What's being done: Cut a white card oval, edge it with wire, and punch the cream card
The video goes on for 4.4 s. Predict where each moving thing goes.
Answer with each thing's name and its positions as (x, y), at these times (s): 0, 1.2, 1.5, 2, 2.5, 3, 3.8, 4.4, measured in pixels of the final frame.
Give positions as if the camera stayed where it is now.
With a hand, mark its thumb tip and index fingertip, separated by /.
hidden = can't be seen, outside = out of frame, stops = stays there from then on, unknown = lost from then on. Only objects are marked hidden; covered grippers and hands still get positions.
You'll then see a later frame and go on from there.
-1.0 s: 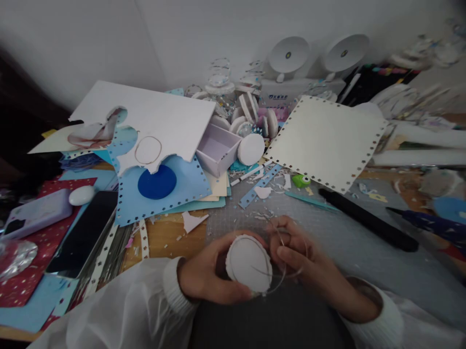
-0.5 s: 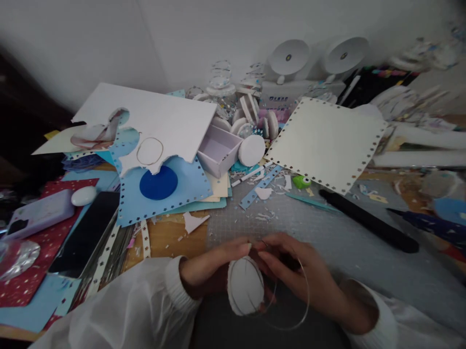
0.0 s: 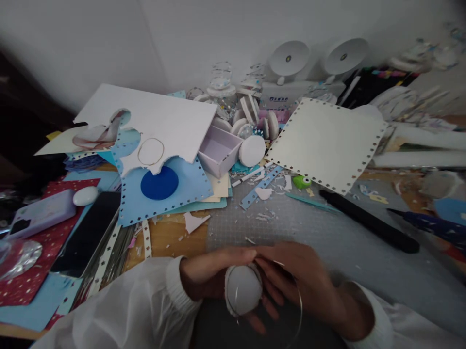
white card oval with wire spiral: (243, 288) (235, 252) (236, 259) (234, 249) (235, 246) (238, 246) (235, 249) (239, 255)
left hand: (253, 250)/(283, 290) (236, 229)/(257, 229) (241, 239)/(264, 239) (252, 266)/(254, 229) (264, 280)/(257, 226) (256, 271)/(260, 229) (244, 234)/(257, 229) (248, 230)/(263, 232)
right hand: (262, 265)/(246, 255) (274, 247)/(284, 269) (271, 245)/(279, 264) (283, 246)/(281, 253) (275, 271)/(260, 261) (271, 282)/(250, 272) (266, 278)/(246, 267) (266, 277)/(248, 266)

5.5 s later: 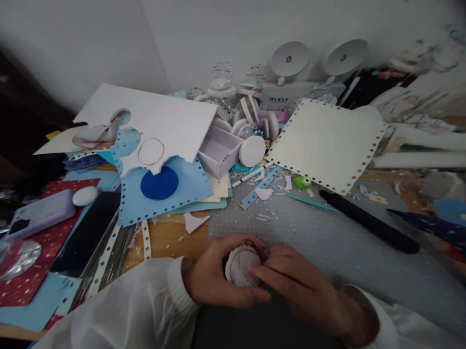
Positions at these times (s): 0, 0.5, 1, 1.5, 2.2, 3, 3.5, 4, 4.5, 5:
white card oval with wire spiral: (242, 266) (242, 262) (243, 261) (243, 270) (235, 251) (238, 252) (247, 303) (257, 286) (265, 273) (251, 252)
left hand: (268, 306)/(268, 257) (263, 311)/(267, 249) (265, 330)/(272, 241) (265, 345)/(276, 260) (260, 294)/(257, 231) (263, 285)/(259, 233) (258, 266)/(257, 259) (262, 278)/(257, 274) (246, 241)/(251, 218) (264, 320)/(264, 225)
right hand: (270, 288)/(249, 273) (276, 294)/(256, 289) (271, 290)/(249, 286) (256, 287)/(278, 306) (289, 258)/(287, 245) (269, 276)/(260, 272) (269, 283)/(260, 279) (266, 277)/(267, 282) (279, 266)/(270, 267) (294, 272)/(286, 269)

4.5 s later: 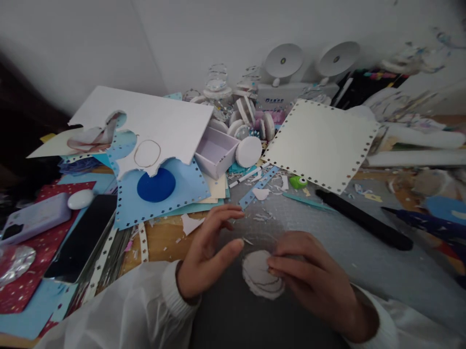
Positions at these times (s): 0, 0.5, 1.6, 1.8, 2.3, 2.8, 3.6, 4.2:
white card oval with wire spiral: (262, 273) (248, 252) (251, 248) (254, 256) (254, 258) (253, 261) (248, 268) (245, 256)
left hand: (243, 242)/(247, 218) (261, 320)/(260, 225) (258, 304)/(256, 218) (258, 306)/(257, 221) (255, 302)/(259, 227) (254, 322)/(262, 229) (256, 342)/(263, 227) (255, 304)/(250, 230)
right hand: (275, 266)/(267, 267) (290, 272)/(282, 268) (275, 274)/(267, 270) (280, 274)/(273, 273) (285, 283)/(276, 278) (276, 279)/(269, 282) (278, 291)/(265, 291) (293, 273)/(278, 258)

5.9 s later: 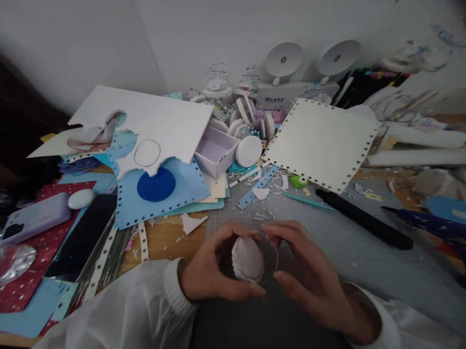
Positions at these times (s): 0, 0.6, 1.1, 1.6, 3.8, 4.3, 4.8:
white card oval with wire spiral: (248, 260) (251, 265) (260, 236) (254, 233) (172, 187) stops
cream card with punched edges: (322, 143) (322, 143) (322, 143) (322, 143) (330, 304) (291, 303) (284, 306)
left hand: (261, 303)/(259, 238) (263, 308)/(264, 241) (270, 297)/(258, 217) (200, 231)/(213, 265) (168, 224)/(177, 200) (211, 253)/(221, 242) (225, 241)/(234, 240)
right hand: (274, 269)/(265, 232) (260, 286)/(262, 251) (279, 240)/(284, 213) (271, 240)/(280, 214) (403, 301)/(377, 272) (350, 306)/(333, 271) (278, 248)/(265, 233)

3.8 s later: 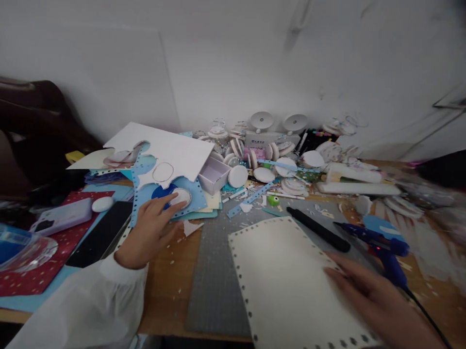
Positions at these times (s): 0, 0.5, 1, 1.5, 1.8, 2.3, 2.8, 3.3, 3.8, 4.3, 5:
cream card with punched edges: (291, 286) (264, 286) (260, 293) (254, 278) (248, 275) (262, 292) (251, 346) (245, 333) (241, 325) (236, 337) (236, 339)
left hand: (179, 220)/(187, 203) (207, 242)/(215, 235) (217, 239)/(224, 239) (222, 232)/(224, 227) (219, 221)/(221, 219) (235, 270)/(222, 279) (249, 311)/(248, 298) (232, 295)/(234, 290) (234, 299)/(241, 264) (229, 288)/(235, 291) (250, 314)/(245, 302)
right hand: (328, 271)/(318, 258) (302, 283)/(294, 263) (256, 245)/(247, 234) (257, 234)/(252, 235) (264, 231)/(260, 231) (297, 265)/(294, 264) (266, 311)/(258, 308) (279, 306)/(278, 307) (265, 297)/(259, 300) (267, 296)/(262, 311) (254, 302)/(255, 320)

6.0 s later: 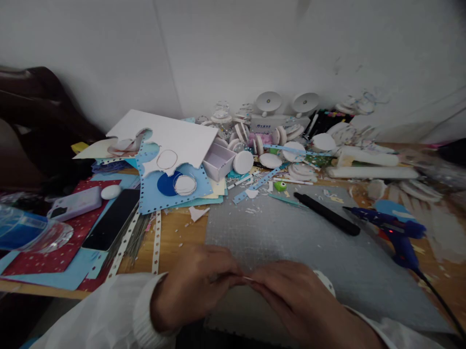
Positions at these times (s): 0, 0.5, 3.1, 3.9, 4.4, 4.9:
cream card with punched edges: (245, 313) (240, 308) (227, 238) (223, 277) (216, 282) (217, 271)
black utility knife: (327, 214) (327, 214) (351, 260) (334, 257) (313, 295) (306, 303)
left hand: (246, 279)/(242, 285) (218, 265)/(219, 272) (277, 306)/(291, 270) (254, 255)/(259, 251) (243, 279)/(253, 247) (242, 275)/(254, 244)
right hand: (260, 281)/(252, 292) (274, 287)/(283, 304) (346, 266)/(329, 244) (337, 273)/(324, 242) (339, 324)/(317, 293) (345, 328)/(302, 303)

